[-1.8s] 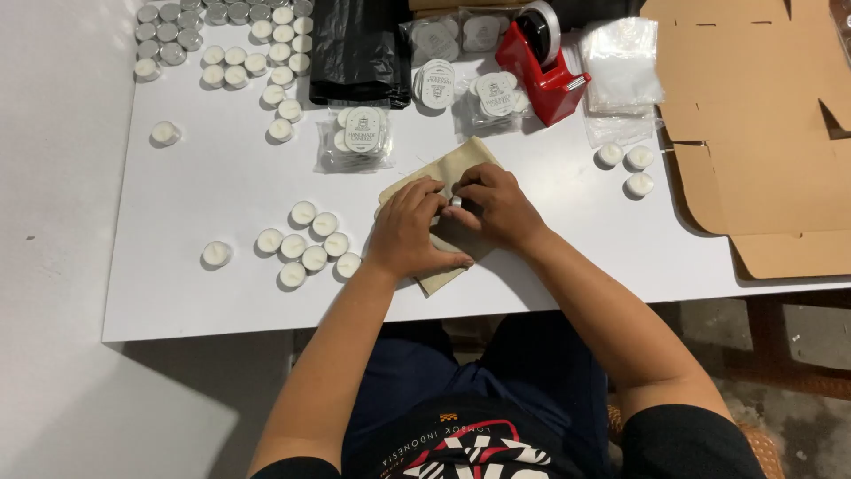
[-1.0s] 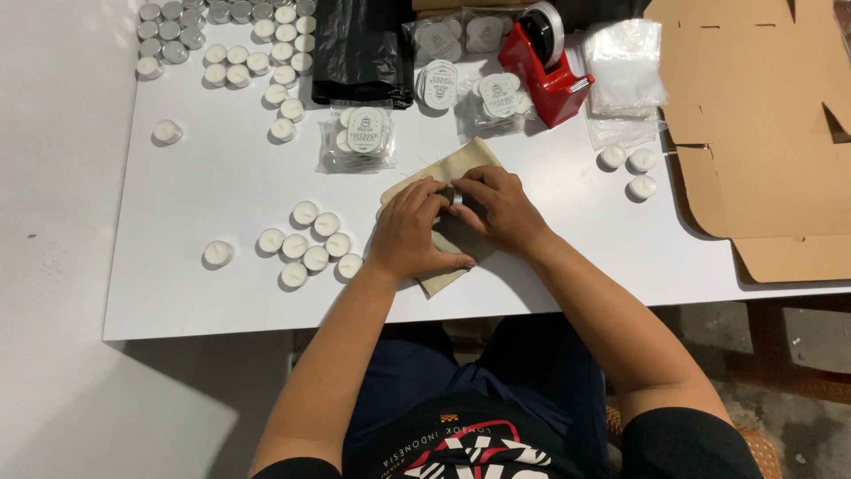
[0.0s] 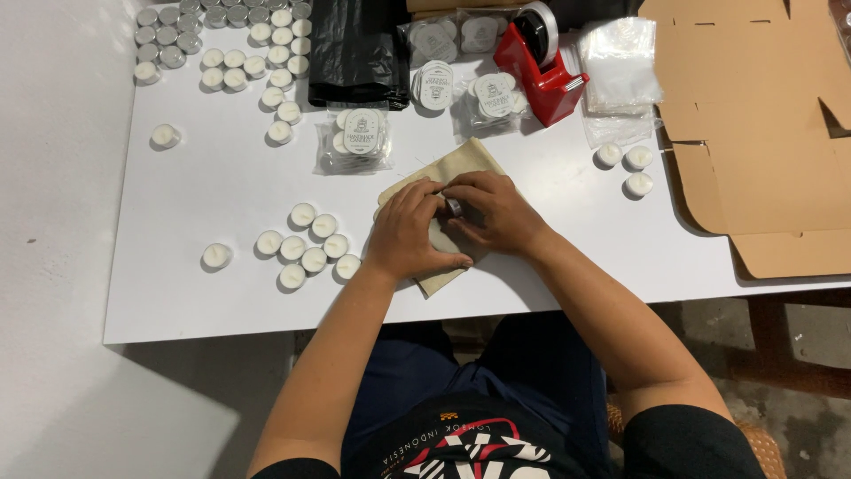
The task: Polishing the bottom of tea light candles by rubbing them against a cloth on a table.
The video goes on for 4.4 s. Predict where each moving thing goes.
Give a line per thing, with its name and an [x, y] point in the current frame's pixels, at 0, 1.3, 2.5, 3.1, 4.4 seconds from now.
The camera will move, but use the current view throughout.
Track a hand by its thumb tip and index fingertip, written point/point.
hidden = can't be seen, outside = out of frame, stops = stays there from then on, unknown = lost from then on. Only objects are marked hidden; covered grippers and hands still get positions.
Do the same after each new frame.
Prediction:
white tea light candle in metal cup: [455, 208] [454, 199] [452, 205] [456, 210] [578, 179]
right hand: [449, 219]/[445, 195] [457, 214]/[454, 188] [451, 213]/[448, 195] [455, 224]/[450, 196] [576, 187]/[580, 181]

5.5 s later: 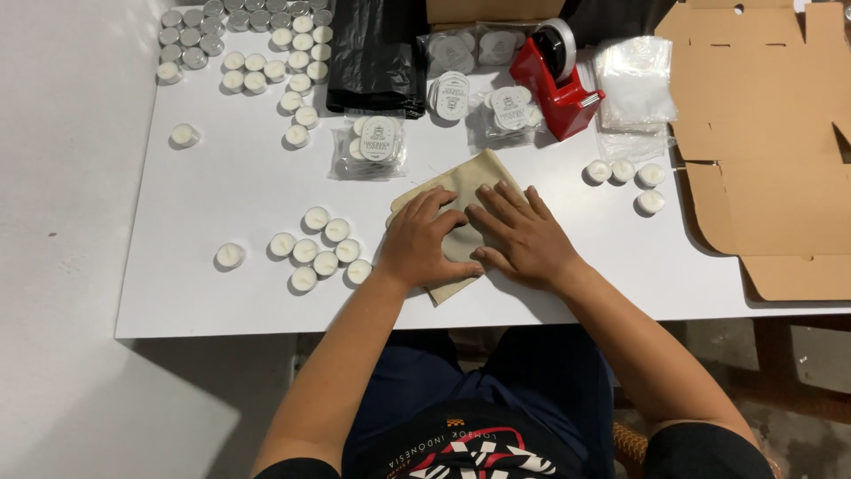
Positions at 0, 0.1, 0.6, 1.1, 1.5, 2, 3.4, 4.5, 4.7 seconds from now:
white tea light candle in metal cup: [359, 273] [359, 273] hidden hidden hidden [474, 228] [475, 194] [451, 255] [475, 206]
left hand: [482, 271]/[462, 223] [481, 271]/[462, 223] [379, 269]/[381, 251] [399, 260]/[369, 252] [449, 252]/[418, 232] [506, 268]/[479, 207] [440, 193]/[434, 200] [450, 192]/[437, 206] [447, 194]/[437, 208]
right hand: [476, 250]/[470, 208] [476, 252]/[471, 207] [477, 254]/[469, 209] [476, 253]/[471, 210] [477, 252]/[470, 209] [481, 249]/[483, 202] [473, 206]/[471, 185] [445, 268]/[439, 246] [472, 219]/[468, 195]

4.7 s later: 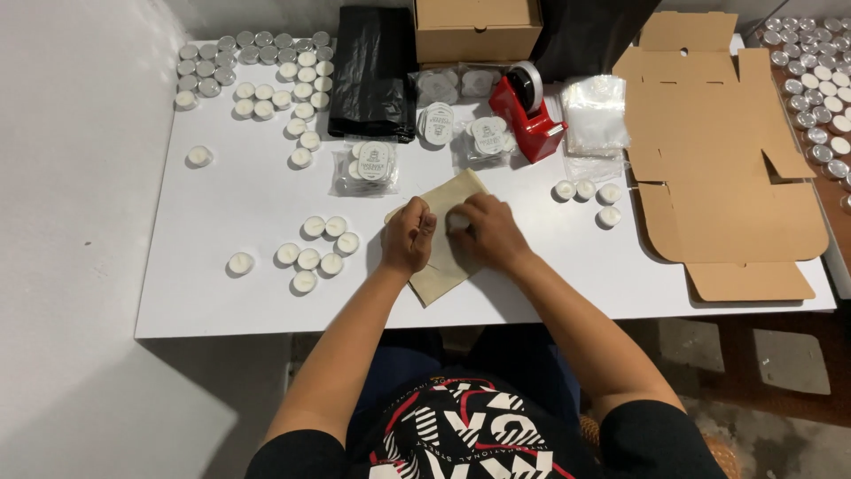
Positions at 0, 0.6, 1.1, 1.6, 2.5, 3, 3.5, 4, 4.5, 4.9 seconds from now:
white tea light candle in metal cup: [459, 221] [457, 232] [457, 227] [443, 256] [445, 250] [463, 213] [442, 258] [474, 206] [442, 258] [463, 218]
right hand: [456, 232]/[453, 211] [454, 242]/[451, 222] [453, 239]/[451, 219] [441, 272]/[440, 250] [441, 262]/[443, 243] [462, 225]/[463, 206] [435, 272]/[431, 253] [469, 215]/[472, 201] [435, 270]/[436, 252] [461, 229]/[463, 211]

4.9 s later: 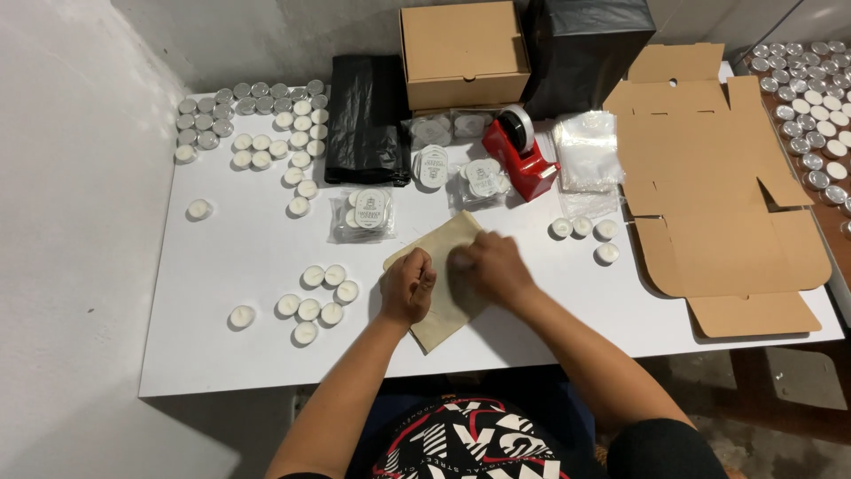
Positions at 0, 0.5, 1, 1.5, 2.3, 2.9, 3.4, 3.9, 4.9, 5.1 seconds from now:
white tea light candle in metal cup: [463, 261] [445, 289] [455, 266] [442, 296] [465, 258] [470, 252] [448, 288] [450, 272] [439, 302] [469, 246]
right hand: [460, 272]/[463, 254] [434, 296]/[440, 282] [459, 275]/[458, 262] [443, 303]/[434, 287] [456, 269]/[465, 252] [462, 260]/[471, 244] [447, 302]/[449, 282] [447, 286]/[453, 266] [432, 312]/[443, 303] [462, 253]/[472, 235]

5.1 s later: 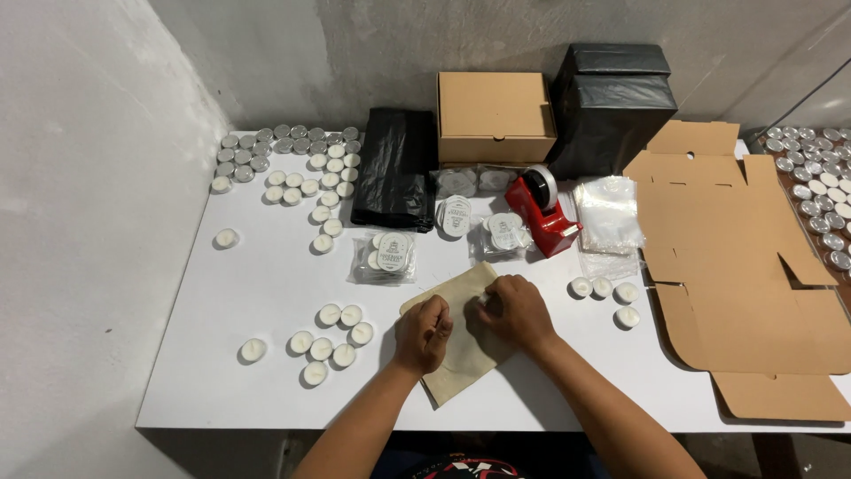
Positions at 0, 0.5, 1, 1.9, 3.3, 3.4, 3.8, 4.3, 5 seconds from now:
white tea light candle in metal cup: [485, 302] [455, 364] [486, 300] [477, 311] [454, 350] [461, 336] [485, 299] [458, 343] [476, 315]
right hand: [478, 308]/[489, 290] [452, 379]/[456, 358] [480, 310]/[489, 289] [473, 318]/[477, 301] [444, 357]/[443, 346] [458, 339]/[458, 327] [485, 305]/[485, 291] [454, 345]/[462, 342] [477, 317]/[472, 303]

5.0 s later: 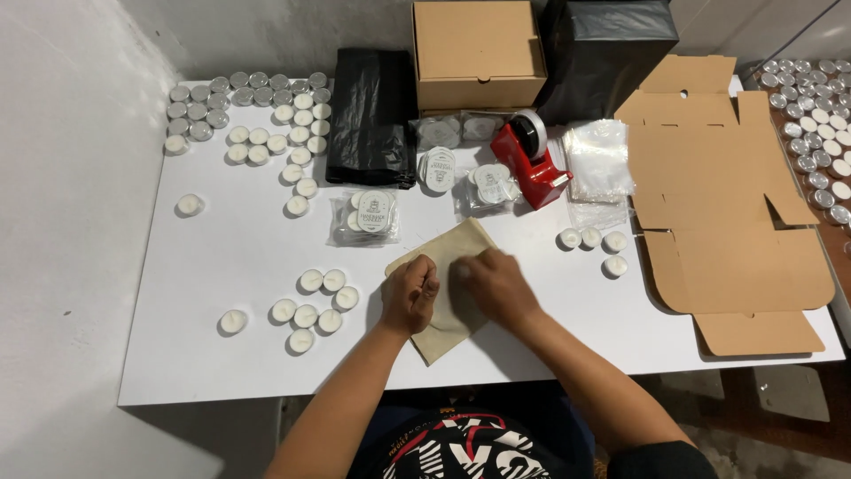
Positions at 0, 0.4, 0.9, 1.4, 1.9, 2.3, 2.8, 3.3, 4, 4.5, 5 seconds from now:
white tea light candle in metal cup: [464, 273] [468, 269] [452, 300] [451, 297] [477, 273] [486, 263] [456, 319] [477, 314] [458, 338] [502, 277] [503, 290]
left hand: [440, 276]/[430, 285] [440, 276]/[429, 285] [440, 277]/[430, 286] [439, 277]/[429, 285] [438, 276]/[430, 286] [442, 279]/[433, 288] [445, 277]/[433, 287] [465, 287]/[452, 279] [465, 285]/[454, 272] [478, 302]/[481, 273] [484, 310]/[479, 268]
right hand: [465, 275]/[460, 260] [474, 277]/[473, 270] [450, 303]/[448, 296] [447, 299]/[446, 293] [473, 274]/[477, 274] [488, 264]/[490, 259] [457, 322]/[455, 311] [481, 318]/[477, 307] [458, 343]/[452, 328] [506, 282]/[500, 268] [505, 298]/[502, 287]

